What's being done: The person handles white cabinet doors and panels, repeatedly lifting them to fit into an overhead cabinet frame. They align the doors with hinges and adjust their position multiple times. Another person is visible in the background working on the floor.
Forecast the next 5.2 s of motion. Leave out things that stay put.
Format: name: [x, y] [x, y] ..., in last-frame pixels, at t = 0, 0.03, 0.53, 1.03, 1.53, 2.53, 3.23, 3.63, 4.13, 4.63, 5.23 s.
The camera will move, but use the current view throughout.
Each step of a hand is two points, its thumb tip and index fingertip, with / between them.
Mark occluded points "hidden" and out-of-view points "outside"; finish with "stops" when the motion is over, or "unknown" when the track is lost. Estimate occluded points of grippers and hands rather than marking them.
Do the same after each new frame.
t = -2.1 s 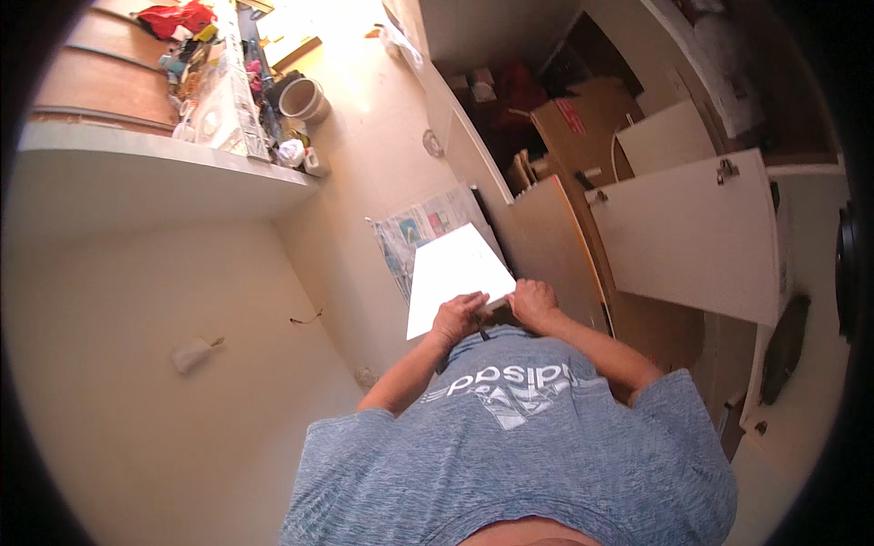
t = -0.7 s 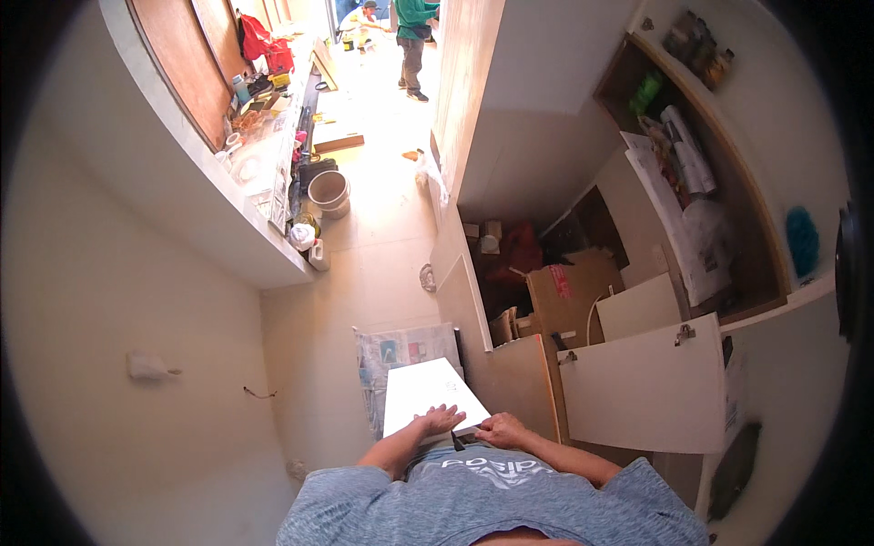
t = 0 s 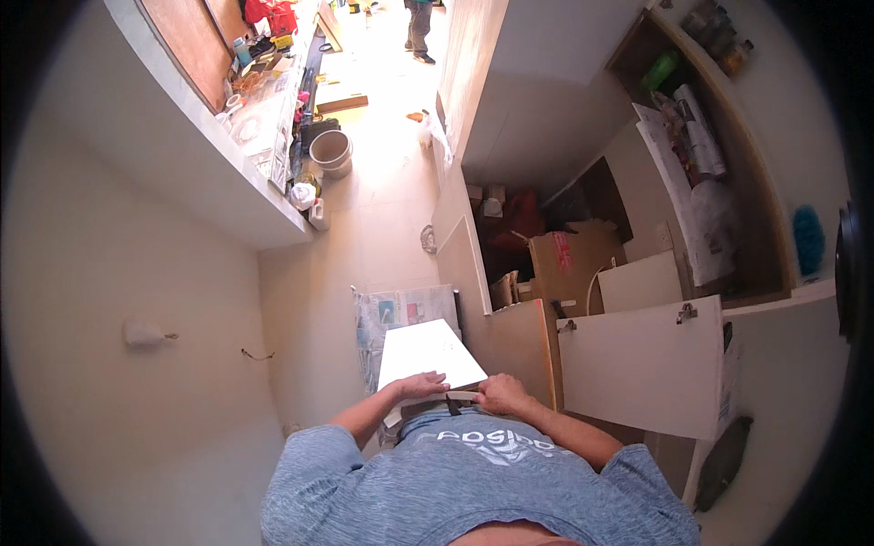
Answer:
white shelf panel: [426, 354] [423, 353] [422, 355] [422, 353] [420, 359] [420, 359] [440, 347] [440, 347] [434, 350] [438, 326] [459, 295]
thin edge banding strip: [445, 396] [446, 395] [440, 398] [443, 394] [439, 408] [309, 393] [389, 337] [611, 196] [687, 202] hidden hidden
left hand: [443, 391]/[446, 379] [442, 392]/[444, 379] [447, 398]/[453, 393] [457, 398]/[451, 395] [456, 405]/[444, 409] [269, 357]/[294, 338] [342, 309]/[367, 296] [382, 334]/[377, 328] [372, 396]/[374, 377] [383, 359]/[380, 346] [389, 307]/[383, 304]
right hand: [473, 399]/[483, 397] [473, 397]/[482, 395] [478, 380]/[485, 380] [451, 393]/[455, 380] [458, 382]/[456, 375] [460, 380]/[452, 370] [432, 363]/[425, 359] [623, 248]/[619, 243] [697, 227]/[698, 232] [696, 238]/[700, 244] [506, 331]/[508, 331]

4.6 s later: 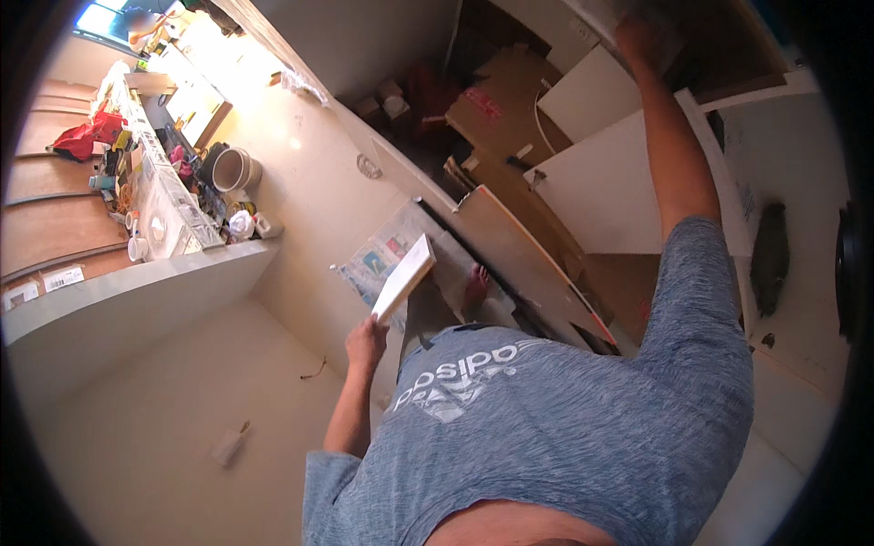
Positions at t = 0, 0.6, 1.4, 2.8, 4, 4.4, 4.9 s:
white shelf panel: [404, 276] [388, 255] [183, 308] [713, 319] [787, 251] stops
left hand: [385, 329]/[375, 319] [347, 299]/[343, 297] unknown
right hand: [621, 23]/[631, 27] [468, 237]/[472, 233] [404, 205]/[394, 219] [715, 429]/[727, 414] [774, 418]/[778, 405] [774, 422]/[779, 409] [773, 429]/[777, 418]

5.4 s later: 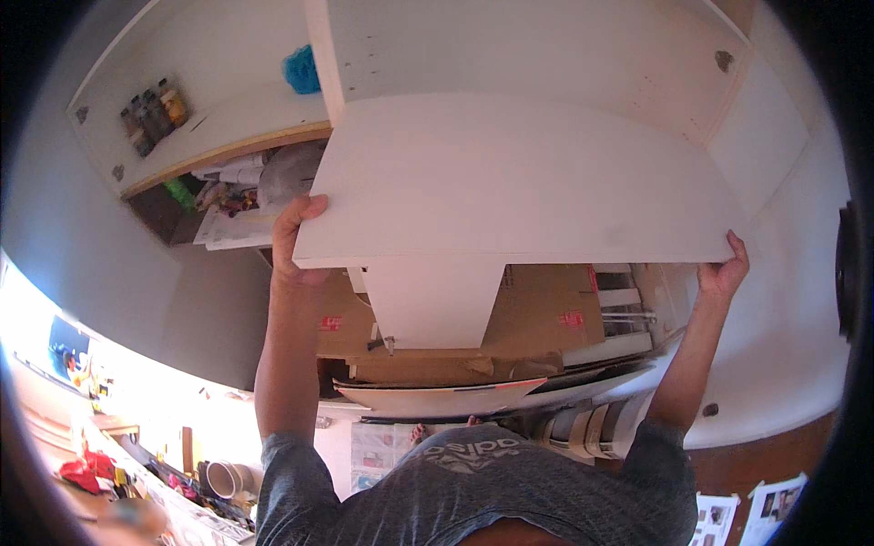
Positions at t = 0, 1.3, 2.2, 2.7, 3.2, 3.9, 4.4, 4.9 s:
white shelf panel: [516, 180] [518, 139] [507, 131] [511, 134] [518, 151] [551, 164] [568, 172] [562, 162]
left hand: [315, 196]/[337, 191] [277, 128]/[283, 131] [323, 121]/[336, 125] [337, 130]/[356, 124] [330, 148]/[342, 132] [295, 154]/[314, 135] [261, 157]/[282, 140] [281, 161]/[290, 144]
right hand: [731, 232]/[725, 221] [694, 188]/[687, 180] [696, 201]/[688, 191] [695, 202]/[687, 191] [696, 214]/[691, 203] [691, 217]/[684, 206] [705, 222]/[696, 211] [708, 212]/[699, 201]

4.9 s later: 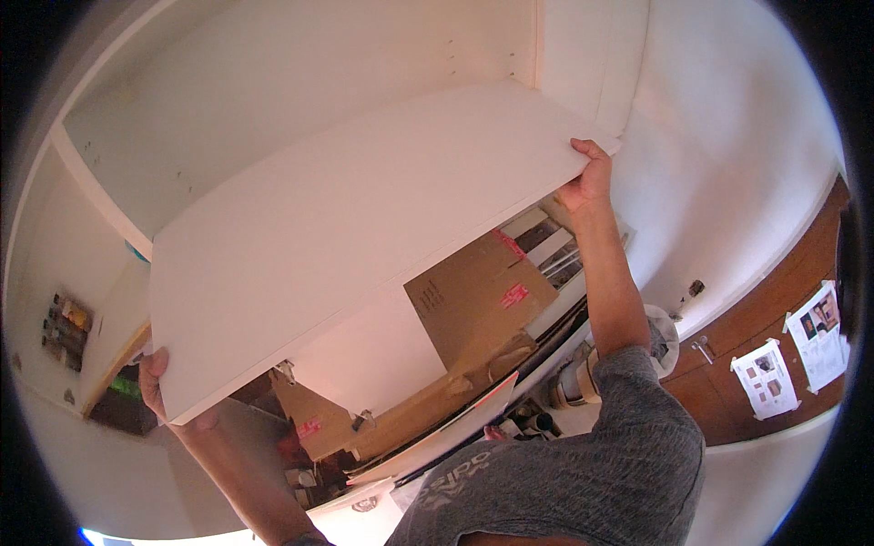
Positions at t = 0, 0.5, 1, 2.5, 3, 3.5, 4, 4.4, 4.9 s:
white shelf panel: [371, 213] [349, 215] [321, 220] [432, 321] [256, 419] outside outside outside outside
left hand: [157, 359]/[154, 342] [145, 346]/[152, 344] [168, 322]/[172, 316] [317, 498]/[327, 475] outside/[379, 542] outside outside outside outside
right hand: [575, 139]/[562, 132] [562, 137]/[555, 132] [576, 132]/[564, 127] [607, 248]/[585, 220] [336, 453]/[301, 388] outside outside [354, 533]/[336, 524] [384, 527]/[372, 524]

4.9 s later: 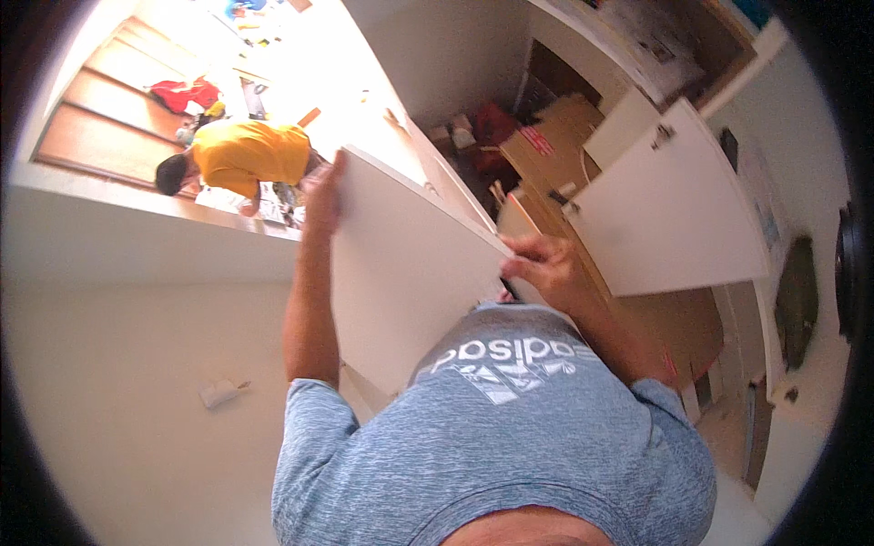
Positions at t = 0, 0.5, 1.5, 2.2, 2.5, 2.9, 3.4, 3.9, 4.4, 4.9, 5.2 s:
white shelf panel: [403, 280] [402, 282] [404, 298] [404, 298] [402, 300] [401, 299] [401, 295] [400, 294] [398, 296] stops
left hand: [338, 154]/[345, 169] [382, 188]/[394, 197] [381, 202]/[395, 210] [374, 208]/[387, 215] [369, 210]/[381, 217] [366, 209]/[378, 218] [370, 208]/[383, 216] [366, 210]/[378, 221] [366, 211]/[379, 217] [363, 210]/[379, 216] [372, 211]/[386, 220]
right hand: [509, 264]/[504, 244] [500, 299]/[490, 280] [504, 311]/[494, 295] [503, 301]/[491, 291] [501, 299]/[490, 289] [499, 297]/[489, 286] [500, 303]/[484, 287] [500, 297]/[485, 287] [499, 296]/[485, 285] [506, 290]/[504, 282] [509, 309]/[506, 287]

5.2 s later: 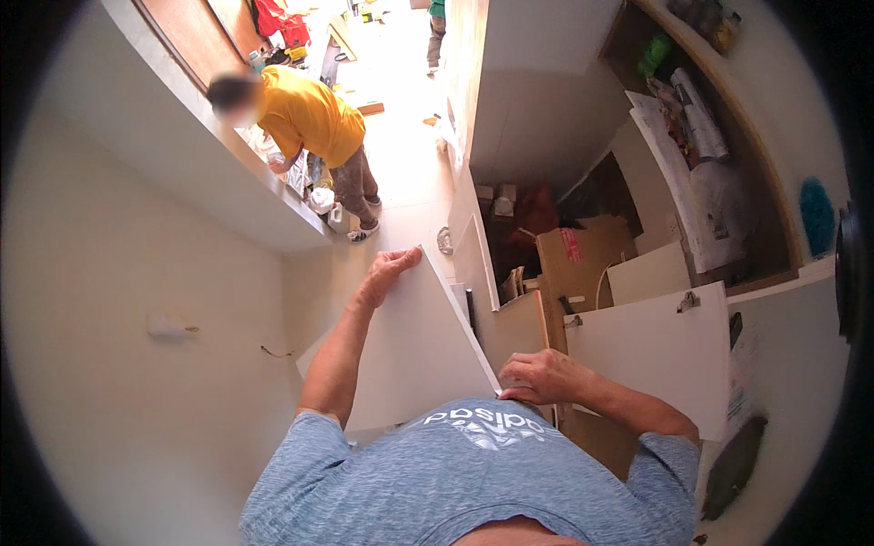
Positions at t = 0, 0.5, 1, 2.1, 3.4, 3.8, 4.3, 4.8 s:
white shelf panel: [406, 348] [409, 345] [406, 348] [385, 343] [418, 274] [429, 278] [433, 285] [435, 298]
left hand: [417, 250]/[422, 263] [421, 248]/[426, 259] [417, 251]/[422, 262] [349, 252]/[359, 253] [372, 302]/[371, 289] [390, 308]/[388, 289] [443, 307]/[443, 294] [454, 320]/[447, 313]
right hand: [506, 398]/[511, 378] [503, 398]/[498, 366] [514, 389]/[514, 373] [505, 372]/[497, 340] [465, 272]/[462, 270] [479, 286]/[472, 275] [477, 292]/[493, 290] [477, 308]/[492, 316]

